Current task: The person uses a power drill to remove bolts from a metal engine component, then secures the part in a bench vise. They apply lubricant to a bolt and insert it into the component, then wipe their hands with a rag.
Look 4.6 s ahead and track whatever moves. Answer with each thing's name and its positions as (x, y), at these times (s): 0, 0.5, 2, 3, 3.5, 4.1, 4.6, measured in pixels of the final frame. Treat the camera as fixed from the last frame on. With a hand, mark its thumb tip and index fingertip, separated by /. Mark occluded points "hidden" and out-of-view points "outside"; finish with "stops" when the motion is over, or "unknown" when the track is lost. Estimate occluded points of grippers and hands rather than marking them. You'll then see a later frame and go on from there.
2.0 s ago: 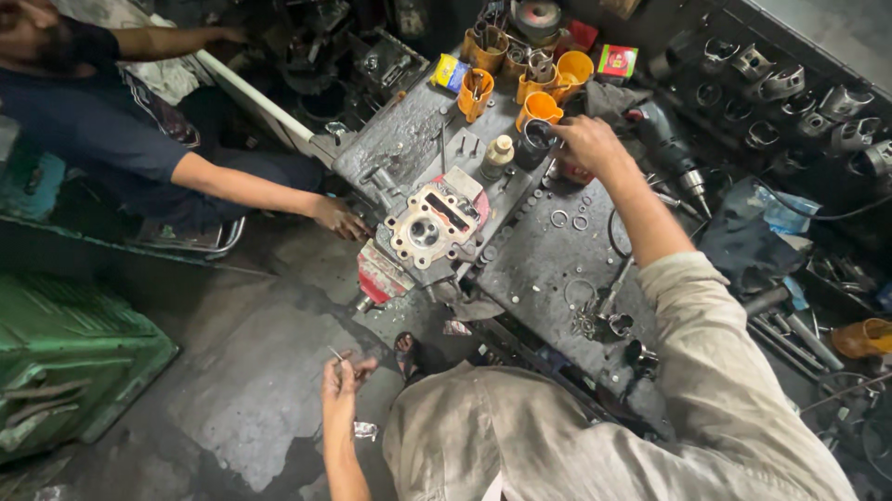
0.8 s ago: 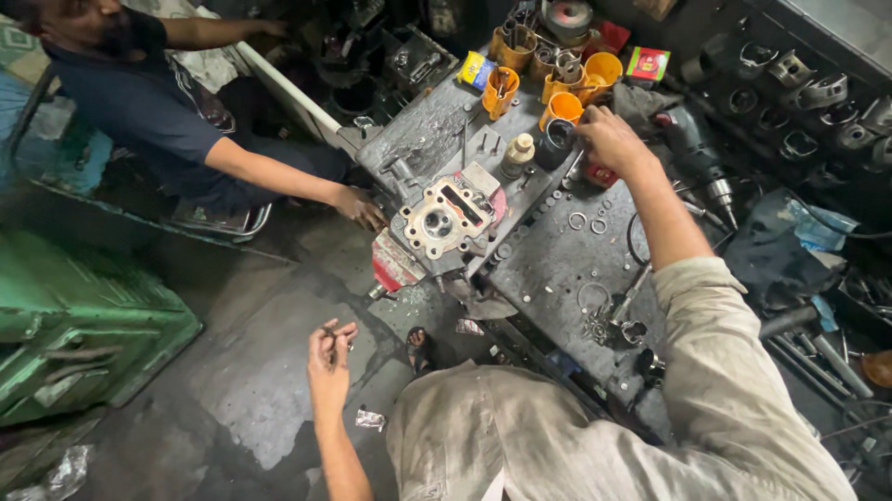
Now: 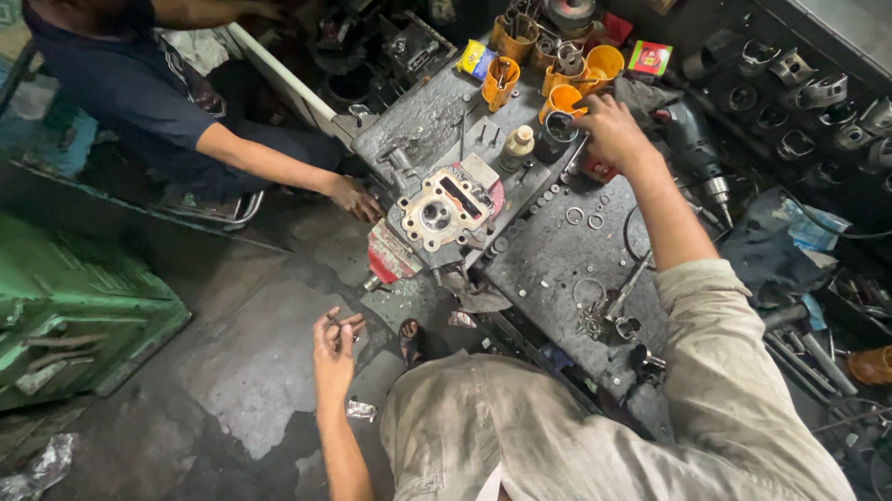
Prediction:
steel engine valve: (339, 324) (346, 322) (355, 323) (452, 310) (544, 297) (531, 283) (514, 276)
left hand: (347, 327)/(338, 310) (353, 327)/(349, 311) (362, 323)/(360, 311) (342, 317)/(349, 306) (522, 312)/(525, 310) (515, 298)/(516, 297) (514, 299)/(491, 301)
right hand: (594, 145)/(569, 127) (558, 152)/(559, 144) (557, 152)/(566, 135) (589, 172)/(568, 150) (595, 324)/(537, 255) (543, 344)/(527, 267) (511, 334)/(534, 273)

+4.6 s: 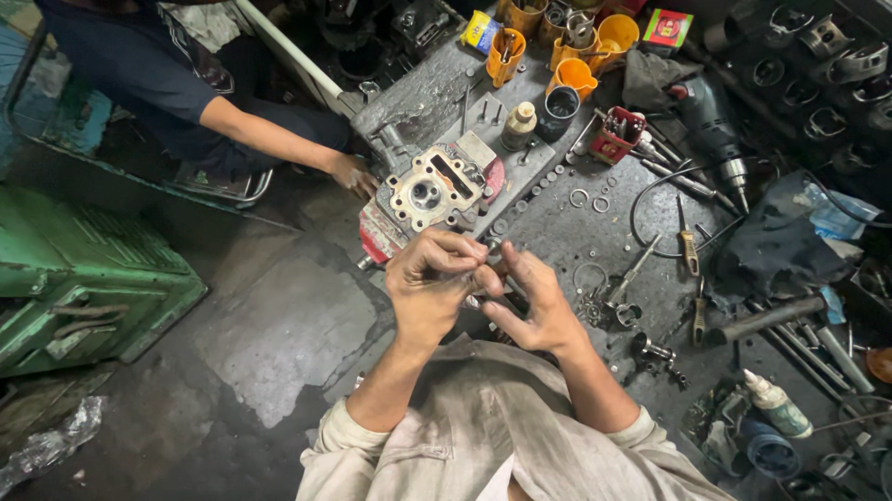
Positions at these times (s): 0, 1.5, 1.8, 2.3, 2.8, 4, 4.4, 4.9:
steel engine valve: (474, 299) hidden hidden (502, 280) (476, 285) (445, 205) (454, 202) hidden
steel engine valve: (489, 248) (520, 265) (512, 268) (505, 258) (441, 282) (411, 299) (427, 266) (461, 206)
left hand: (489, 271)/(464, 272) (516, 280)/(485, 282) (511, 285)/(478, 283) (499, 275)/(465, 280) (486, 324)/(478, 333) (431, 295)/(411, 282) (451, 257)/(436, 241) (476, 237)/(469, 217)
right hand: (492, 309)/(512, 246) (499, 322)/(533, 243) (512, 312)/(530, 240) (521, 333)/(515, 265) (488, 281)/(503, 258) (478, 222)/(453, 207) (517, 244)/(533, 213) (523, 265)/(528, 246)

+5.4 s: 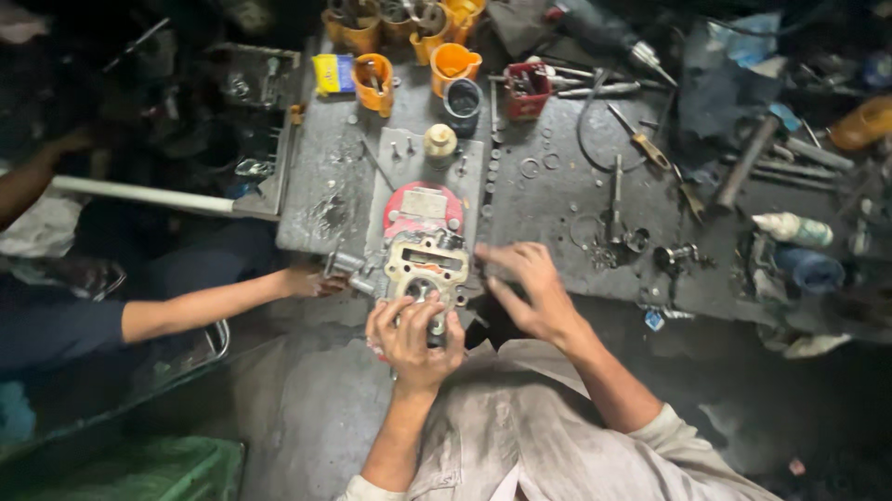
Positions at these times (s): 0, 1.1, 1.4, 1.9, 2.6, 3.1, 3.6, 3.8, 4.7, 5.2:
steel engine valve: (418, 291) hidden hidden hidden hidden hidden hidden hidden (393, 293) (393, 293)
thin dark rod: (378, 164) (361, 149) (457, 221) (451, 356) (443, 356) (449, 358) (455, 364) (452, 362) (439, 348) (433, 351)
left hand: (449, 313)/(438, 305) (439, 318)/(427, 307) (424, 319)/(415, 306) (416, 316)/(410, 308) (411, 357)/(410, 293) (413, 352)/(412, 290) (411, 349)/(400, 269) (405, 354)/(400, 268) (337, 232)/(309, 204) (345, 223)/(315, 197)
right hand: (500, 284)/(493, 259) (355, 122)/(341, 90) (473, 212)/(458, 209) (456, 313)/(443, 306) (452, 323)/(426, 305) (446, 319)/(432, 302) (452, 325)/(437, 304) (448, 331)/(432, 311) (451, 304)/(441, 293) (458, 295)/(451, 285)

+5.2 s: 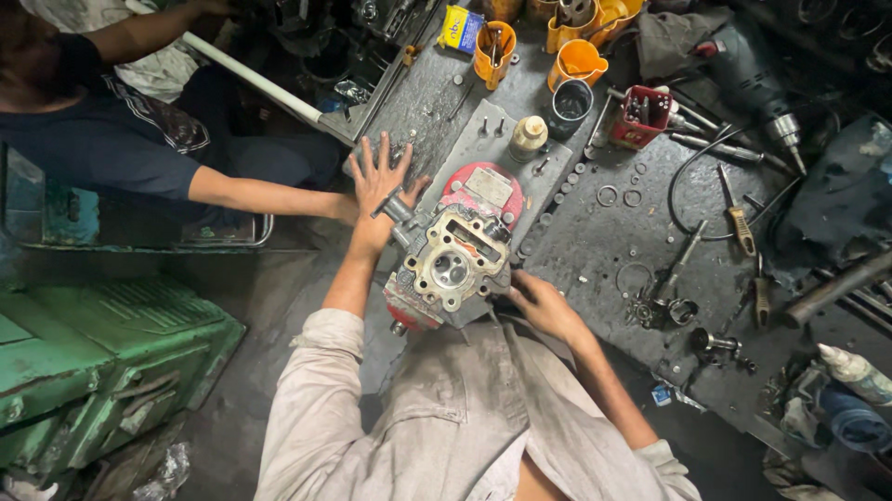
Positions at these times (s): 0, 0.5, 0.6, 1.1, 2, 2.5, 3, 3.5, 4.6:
steel engine valve: (456, 274) (456, 274) (456, 274) (456, 274) (456, 274) (456, 274) (456, 274) (456, 274) (487, 281)
thin dark rod: (464, 335) (467, 338) (468, 337) (468, 340) (470, 340) (478, 342) (485, 343) (491, 345) (500, 341)
left hand: (428, 181)/(408, 144) (432, 177)/(416, 142) (430, 176)/(415, 143) (426, 177)/(413, 146) (372, 238)/(348, 202) (504, 379)/(447, 297) (500, 449)/(499, 397) (492, 321)/(495, 309) (511, 303)/(521, 286)
right hand: (509, 293)/(506, 280) (505, 295)/(498, 277) (504, 295)/(498, 276) (506, 294)/(501, 271) (493, 306)/(479, 294) (494, 315)/(472, 282) (501, 327)/(494, 311) (528, 287)/(537, 269) (486, 313)/(511, 274)

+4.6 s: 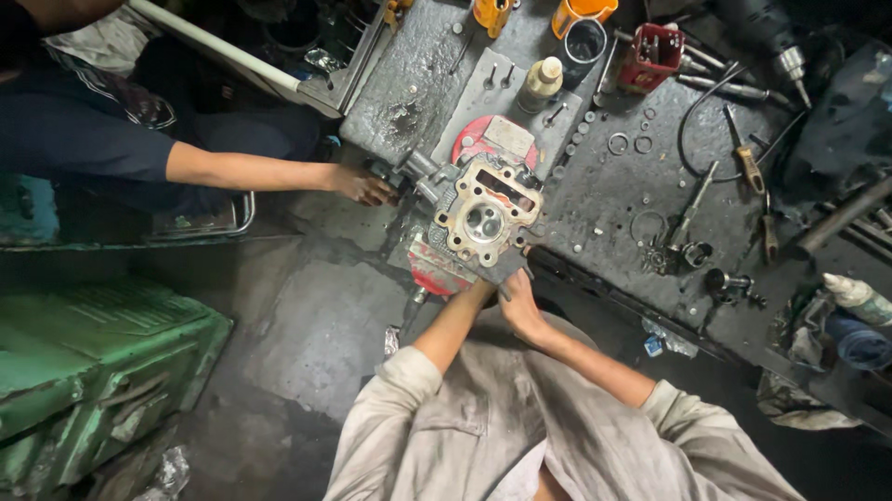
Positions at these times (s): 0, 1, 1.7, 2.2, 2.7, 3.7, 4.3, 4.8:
steel engine valve: (491, 228) (481, 224) (489, 234) (486, 227) (479, 229) (477, 241) stops
thin dark rod: (505, 292) (493, 290) (508, 301) (503, 293) (493, 295) (495, 307) (495, 305) (502, 311)
right hand: (491, 261)/(513, 220) (494, 218)/(533, 178) (503, 240)/(505, 219) (497, 238)/(498, 215) (498, 225)/(531, 191) (484, 250)/(502, 212) (501, 225)/(539, 185) (500, 249)/(522, 212)

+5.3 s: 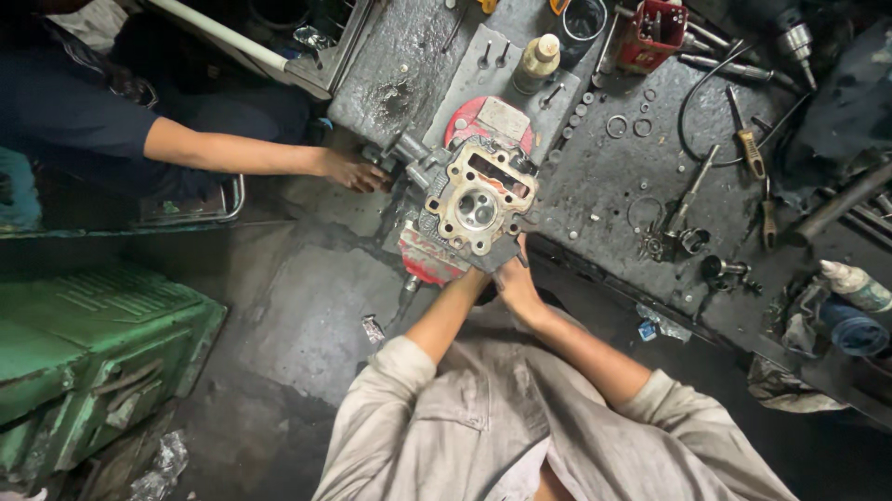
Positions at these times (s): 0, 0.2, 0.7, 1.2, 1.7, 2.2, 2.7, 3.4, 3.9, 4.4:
thin dark rod: (499, 283) (494, 278) (524, 246) (517, 251) (602, 315) hidden hidden hidden hidden hidden
right hand: (487, 239)/(508, 198) (499, 184)/(550, 152) (527, 250)/(522, 238) (526, 265)/(525, 253) (618, 312)/(594, 316) (686, 377)/(658, 370) (727, 377)/(667, 356) (594, 392)/(581, 391) (604, 410)/(590, 408) (685, 357)/(676, 348)

